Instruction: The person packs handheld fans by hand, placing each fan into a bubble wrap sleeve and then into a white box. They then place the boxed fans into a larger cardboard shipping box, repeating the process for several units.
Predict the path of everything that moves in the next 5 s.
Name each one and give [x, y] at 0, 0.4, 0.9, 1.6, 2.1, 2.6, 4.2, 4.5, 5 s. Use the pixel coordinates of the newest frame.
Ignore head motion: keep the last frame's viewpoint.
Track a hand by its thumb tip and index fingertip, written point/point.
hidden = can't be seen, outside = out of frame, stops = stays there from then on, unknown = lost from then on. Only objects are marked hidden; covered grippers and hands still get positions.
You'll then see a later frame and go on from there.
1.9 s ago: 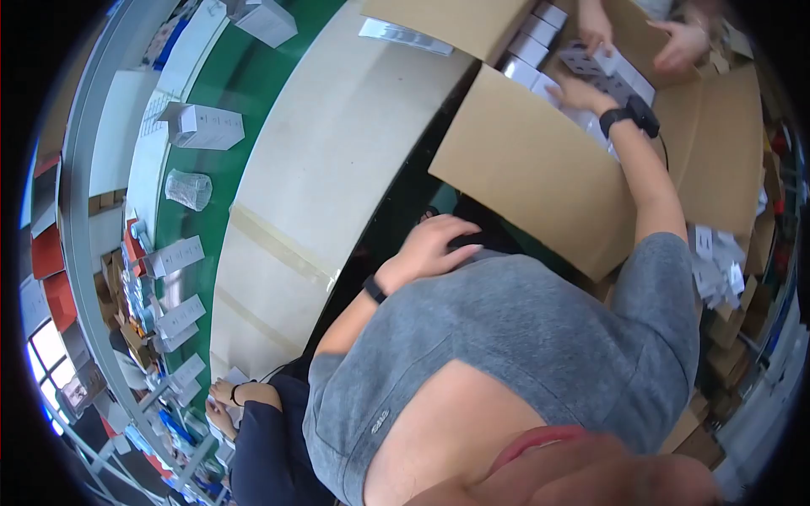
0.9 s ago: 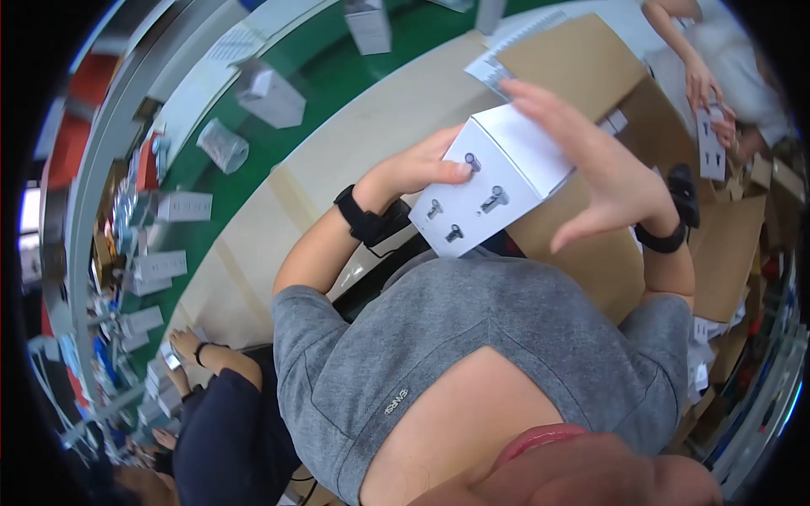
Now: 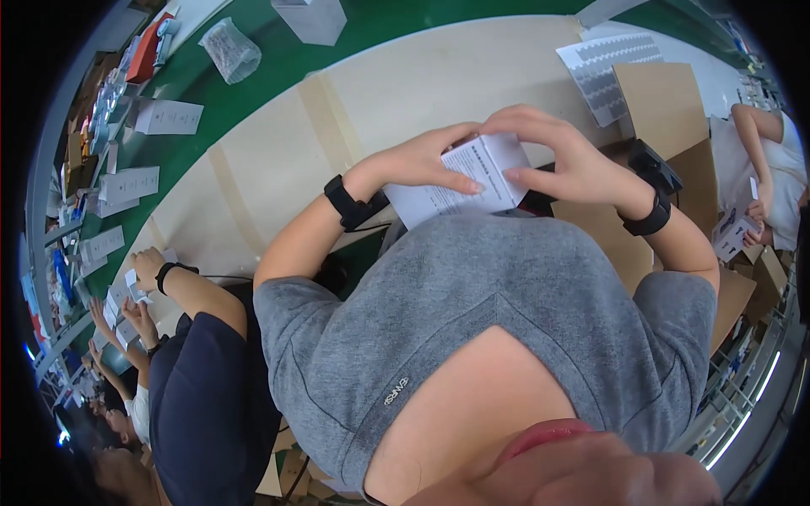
white fan box: [462, 181] [514, 169] [544, 173] [571, 173] [560, 173] [565, 157] [544, 104] [517, 94] [537, 108]
bubble-wrapped blue handheld fan: hidden hidden hidden hidden hidden hidden hidden [514, 93] [533, 103]
left hand: [480, 193]/[494, 133] [537, 189]/[522, 133] [555, 193]/[547, 144] [571, 200]/[569, 164] [559, 194]/[551, 158] [561, 184]/[555, 137] [545, 124]/[544, 91] [518, 76]/[508, 81] [514, 79]/[502, 84]
right hand: [520, 175]/[489, 134] [568, 170]/[538, 137] [588, 175]/[566, 146] [595, 186]/[582, 153] [583, 197]/[567, 157] [588, 177]/[577, 137] [577, 109]/[571, 78] [571, 109]/[577, 85] [564, 148]/[563, 128]

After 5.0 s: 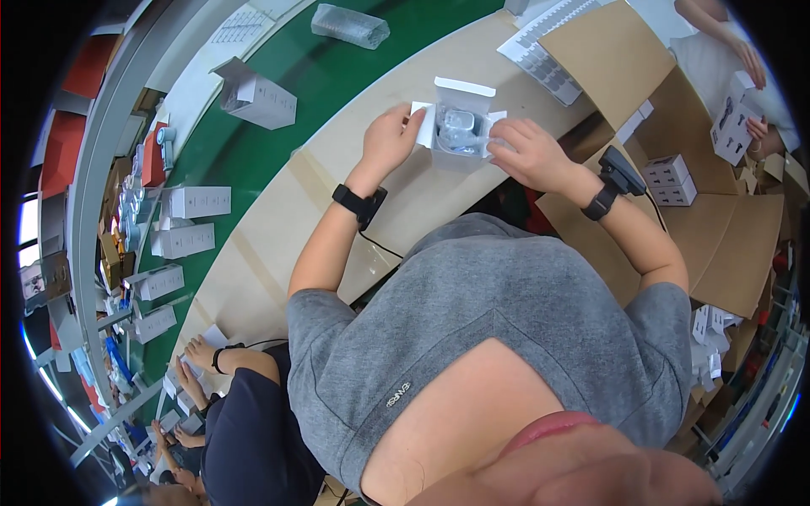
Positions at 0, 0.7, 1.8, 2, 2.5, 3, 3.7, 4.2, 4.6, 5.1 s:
white fan box: [459, 133] [464, 131] [428, 117] [436, 110] [452, 103] [440, 100] [455, 107] [470, 118] [491, 113] [491, 113]
bubble-wrapped blue handheld fan: [458, 129] [463, 135] [405, 121] [425, 120] [424, 98] [462, 105] [454, 88] [444, 44] [403, 50] [426, 53]
left hand: [427, 113]/[422, 122] [454, 133]/[451, 130] [417, 139]/[404, 104] [432, 137]/[419, 106] [431, 120]/[411, 90] [455, 122]/[440, 96] [445, 110]/[434, 87] [377, 81]/[352, 56] [402, 96]/[381, 64] [433, 105]/[401, 68]
right hand: [503, 164]/[490, 143] [488, 153]/[481, 145] [452, 167]/[434, 81] [439, 155]/[431, 71] [452, 140]/[449, 70] [450, 142]/[446, 80] [455, 143]/[446, 91] [467, 137]/[458, 86] [500, 103]/[496, 71] [446, 121]/[418, 73]

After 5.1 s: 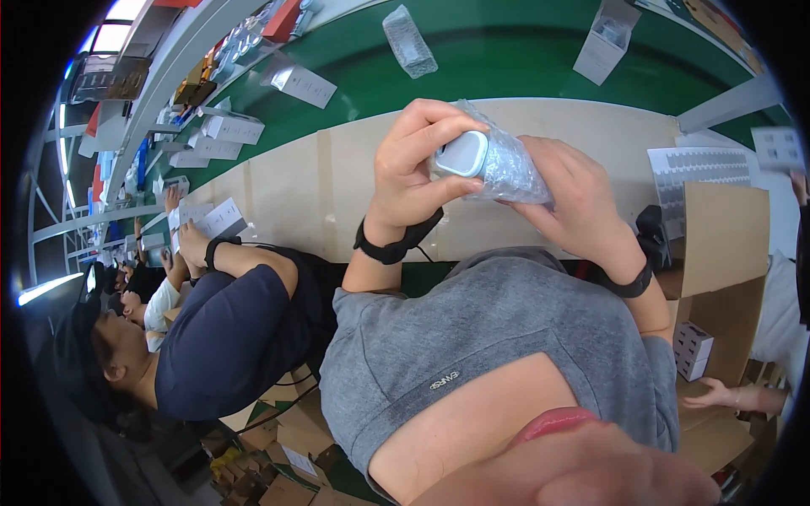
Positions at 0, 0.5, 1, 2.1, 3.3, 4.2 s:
white fan box: [575, 218] [575, 218] [575, 218] [575, 218] outside outside
bubble-wrapped blue handheld fan: [487, 162] [492, 124] [501, 126] [484, 28] [443, 46] [443, 46]
left hand: [498, 193]/[488, 127] [463, 183]/[435, 56] [439, 59]/[444, 57] [497, 64]/[493, 53] [569, 320]/[581, 312] [583, 327]/[574, 316]
right hand: [512, 206]/[517, 136] [500, 163]/[504, 108] [489, 135]/[490, 102] [624, 253]/[642, 215] outside outside

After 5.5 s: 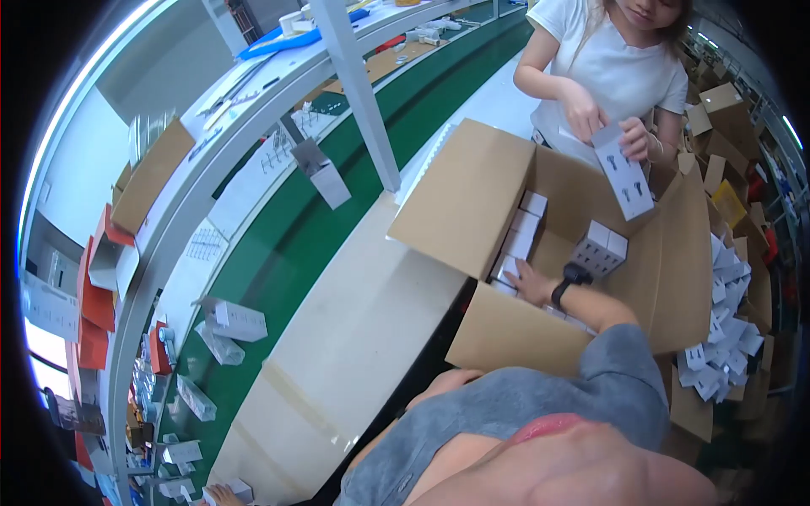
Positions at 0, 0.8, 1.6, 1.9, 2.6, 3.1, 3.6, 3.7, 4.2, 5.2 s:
white fan box: [509, 272] [509, 268] [526, 261] [428, 333] [398, 357] [389, 352] [385, 333] [380, 321] [382, 295] [370, 273]
left hand: [489, 383]/[487, 377] [429, 383]/[421, 370] [459, 370]/[435, 310] [449, 355]/[407, 280] [409, 383]/[402, 321] [400, 380]/[393, 322] [394, 352]/[389, 298] [392, 348]/[387, 296] [393, 312]/[373, 289] [383, 288]/[376, 271]
right hand: [516, 291]/[514, 267] [511, 286]/[504, 267] [567, 270]/[553, 216] [446, 322]/[426, 280] [421, 352]/[380, 330] [439, 323]/[407, 314] [419, 310]/[404, 303] [403, 299]/[386, 291] [381, 245]/[379, 245] [401, 277]/[387, 273]

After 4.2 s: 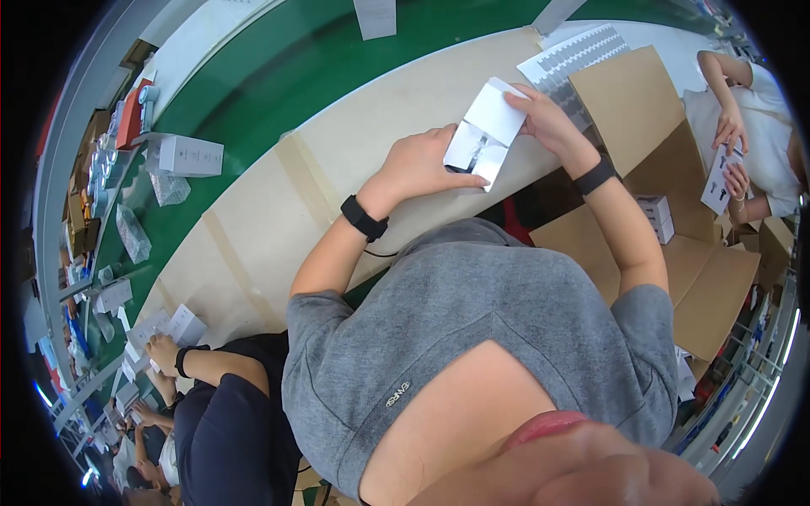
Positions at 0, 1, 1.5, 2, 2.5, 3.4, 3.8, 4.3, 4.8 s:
white fan box: [478, 149] [496, 118] [509, 117] [524, 129] [522, 127] [505, 112] [508, 94] [311, 24] [299, 38]
bubble-wrapped blue handheld fan: hidden [494, 126] [494, 126] [503, 137] [496, 131] [489, 101] [489, 72] hidden hidden
left hand: [482, 180]/[464, 130] [483, 140]/[491, 116] [489, 133]/[505, 106] [488, 145]/[485, 133] [485, 142]/[491, 125] [486, 111]/[487, 72] [483, 114]/[454, 47] [341, 28]/[291, 30] [466, 99]/[463, 78]
right hand: [507, 87]/[496, 82] [511, 142]/[501, 127] [520, 136]/[515, 131] [534, 154]/[531, 149] [536, 154]/[534, 148] [482, 149]/[484, 89] [501, 114]/[500, 64] [716, 205]/[717, 199] [643, 147]/[659, 136]

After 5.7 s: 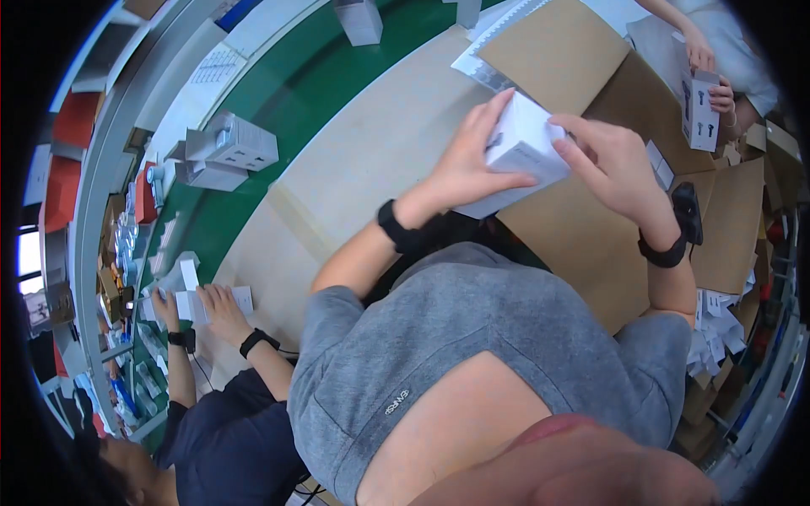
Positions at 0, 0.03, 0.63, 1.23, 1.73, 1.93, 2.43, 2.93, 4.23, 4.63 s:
white fan box: [516, 152] [503, 159] [459, 184] [466, 195] [469, 181] [469, 182] [475, 137] [442, 105] [439, 109] [432, 113]
left hand: [544, 181]/[506, 87] [525, 190]/[493, 92] [480, 206]/[458, 123] [485, 215]/[467, 136] [469, 210]/[471, 124] [464, 211]/[469, 130] [451, 175]/[467, 99] [426, 99]/[418, 107] [438, 118]/[434, 101] [429, 112]/[429, 99]
right hand: [573, 156]/[566, 109] [564, 161]/[551, 114] [506, 162]/[467, 141] [514, 173]/[475, 149] [501, 187]/[465, 158] [498, 194]/[471, 165] [518, 137]/[506, 122] [456, 46]/[441, 36] [463, 106]/[451, 98] [452, 116]/[444, 108]

